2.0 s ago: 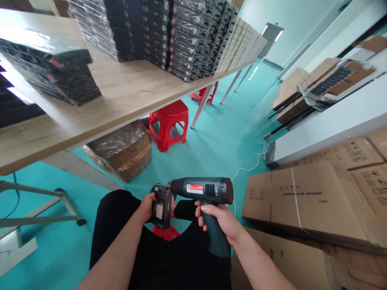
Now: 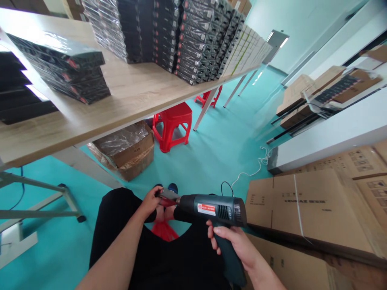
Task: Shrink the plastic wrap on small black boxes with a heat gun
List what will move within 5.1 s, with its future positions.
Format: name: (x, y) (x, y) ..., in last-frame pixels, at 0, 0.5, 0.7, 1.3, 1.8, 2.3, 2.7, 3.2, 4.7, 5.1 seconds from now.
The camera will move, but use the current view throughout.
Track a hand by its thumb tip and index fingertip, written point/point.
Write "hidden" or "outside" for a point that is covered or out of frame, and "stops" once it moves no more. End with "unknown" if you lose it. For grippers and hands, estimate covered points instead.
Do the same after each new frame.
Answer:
dark teal heat gun: (219, 211) (205, 231) (212, 225) (230, 204) (226, 204) (218, 200) (208, 204) (204, 197) (224, 195) (204, 197)
small black plastic-wrapped box: (167, 197) (155, 202) (154, 193) (171, 193) (172, 195) (172, 195) (169, 198) (169, 195) (165, 202) (163, 203)
left hand: (162, 201)/(164, 190) (154, 190)/(159, 189) (149, 184)/(162, 187) (167, 198)/(169, 191) (165, 200)/(170, 192) (166, 200)/(170, 194) (165, 201)/(170, 194) (164, 200)/(169, 192) (159, 199)/(159, 195) (157, 195)/(157, 193)
right hand: (215, 224)/(209, 221) (206, 255)/(201, 255) (213, 249)/(205, 245) (228, 216)/(220, 213) (225, 215)/(217, 214) (214, 214)/(208, 212) (201, 220)/(196, 218) (203, 213)/(198, 211) (214, 204)/(208, 204) (199, 214)/(194, 211)

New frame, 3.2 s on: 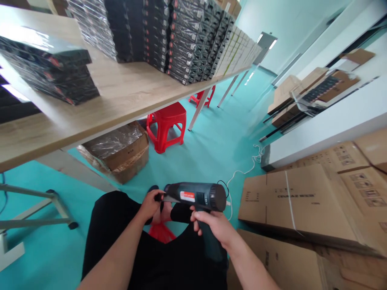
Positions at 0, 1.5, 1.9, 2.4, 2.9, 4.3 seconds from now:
dark teal heat gun: (201, 197) (220, 195) (200, 197) (203, 221) (205, 205) (200, 207)
small black plastic-wrapped box: (166, 197) (162, 204) (160, 205) (153, 198) (148, 196) hidden
left hand: (161, 202)/(166, 194) (156, 201)/(156, 198) (153, 198)/(154, 195) (147, 193)/(150, 189) (144, 187)/(157, 189) unknown
right hand: (200, 214)/(195, 212) (211, 204)/(204, 204) (196, 215)/(191, 212) (200, 245)/(194, 241) (204, 218)/(199, 217) (197, 221)/(191, 219)

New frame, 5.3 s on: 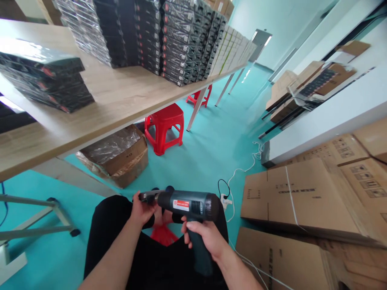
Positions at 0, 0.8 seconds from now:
dark teal heat gun: (193, 207) (208, 209)
right hand: (189, 223)/(183, 220) (205, 224)/(198, 222)

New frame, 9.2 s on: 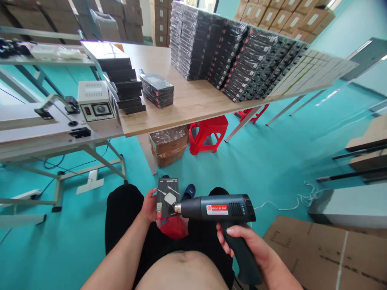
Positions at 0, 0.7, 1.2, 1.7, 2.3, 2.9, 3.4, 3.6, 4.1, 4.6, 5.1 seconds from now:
dark teal heat gun: (225, 210) (215, 215) (205, 204) (205, 202) (199, 190) (208, 213) (220, 196) (214, 193) (199, 193) (194, 213) (212, 208)
small black plastic-wrapped box: (167, 199) hidden hidden hidden (162, 197) (160, 193) (168, 201) (169, 203) (168, 205) (163, 193) (161, 193)
right hand: (227, 230)/(217, 228) (216, 237)/(209, 234) (204, 221)/(200, 219) (208, 219)/(202, 217) (197, 207)/(193, 205) (210, 232)/(203, 226) (217, 208)/(210, 206) (212, 205)/(205, 203) (198, 213)/(193, 210) (198, 235)/(195, 235) (207, 227)/(201, 225)

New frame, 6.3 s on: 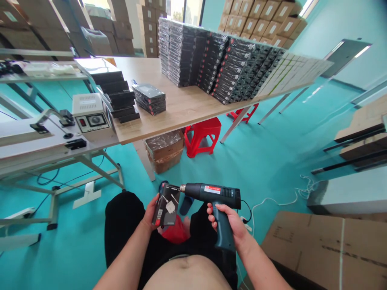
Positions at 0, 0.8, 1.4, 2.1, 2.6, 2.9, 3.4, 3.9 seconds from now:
dark teal heat gun: (218, 196) (190, 204) (195, 201) (207, 176) (200, 193) (203, 197) (204, 210) (206, 198)
small black plastic-wrapped box: (167, 205) (165, 205) (165, 202) (166, 201) (163, 200) (163, 199) (160, 196) (158, 196)
left hand: (162, 196)/(171, 198) (161, 196)/(171, 196) (158, 194)/(168, 194) (158, 195)/(167, 196) (156, 195)/(165, 194) (155, 194)/(164, 194) (152, 192)/(160, 188) (154, 192)/(159, 195)
right hand: (215, 205)/(210, 204) (194, 223)/(191, 223) (196, 224)/(192, 223) (202, 190)/(199, 190) (204, 212)/(200, 211) (206, 220)/(201, 218) (208, 226)/(201, 224) (205, 218)/(199, 214)

